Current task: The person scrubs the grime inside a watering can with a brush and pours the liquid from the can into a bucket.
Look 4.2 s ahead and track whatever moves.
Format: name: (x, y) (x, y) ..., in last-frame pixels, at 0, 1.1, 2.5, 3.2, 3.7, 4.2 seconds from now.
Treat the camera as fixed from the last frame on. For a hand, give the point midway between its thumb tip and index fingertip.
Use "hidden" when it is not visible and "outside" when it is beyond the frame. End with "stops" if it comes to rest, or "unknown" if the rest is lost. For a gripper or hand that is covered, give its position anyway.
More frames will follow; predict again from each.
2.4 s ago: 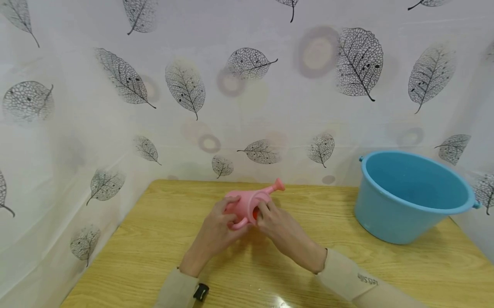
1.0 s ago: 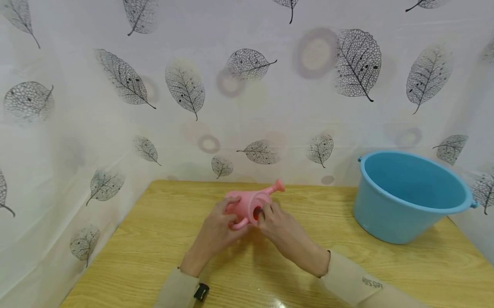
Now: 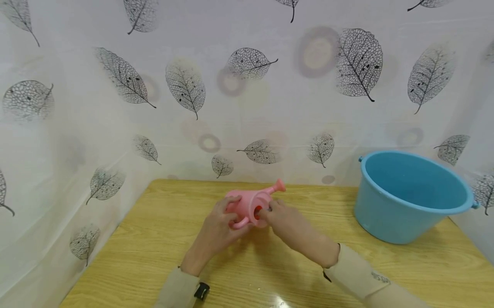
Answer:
right hand: (268, 221) (267, 215) (260, 216) (273, 211) (268, 213) (262, 214)

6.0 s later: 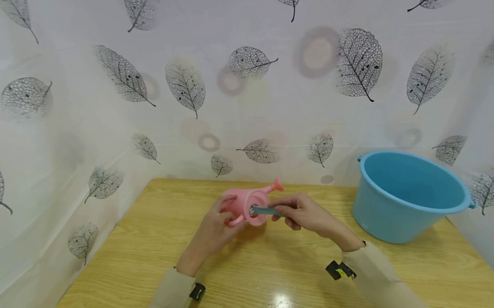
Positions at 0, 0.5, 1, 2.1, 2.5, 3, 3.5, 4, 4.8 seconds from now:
right hand: (271, 210) (268, 213) (257, 214) (264, 213) (269, 212) (267, 213) (260, 215) (255, 216) (260, 216)

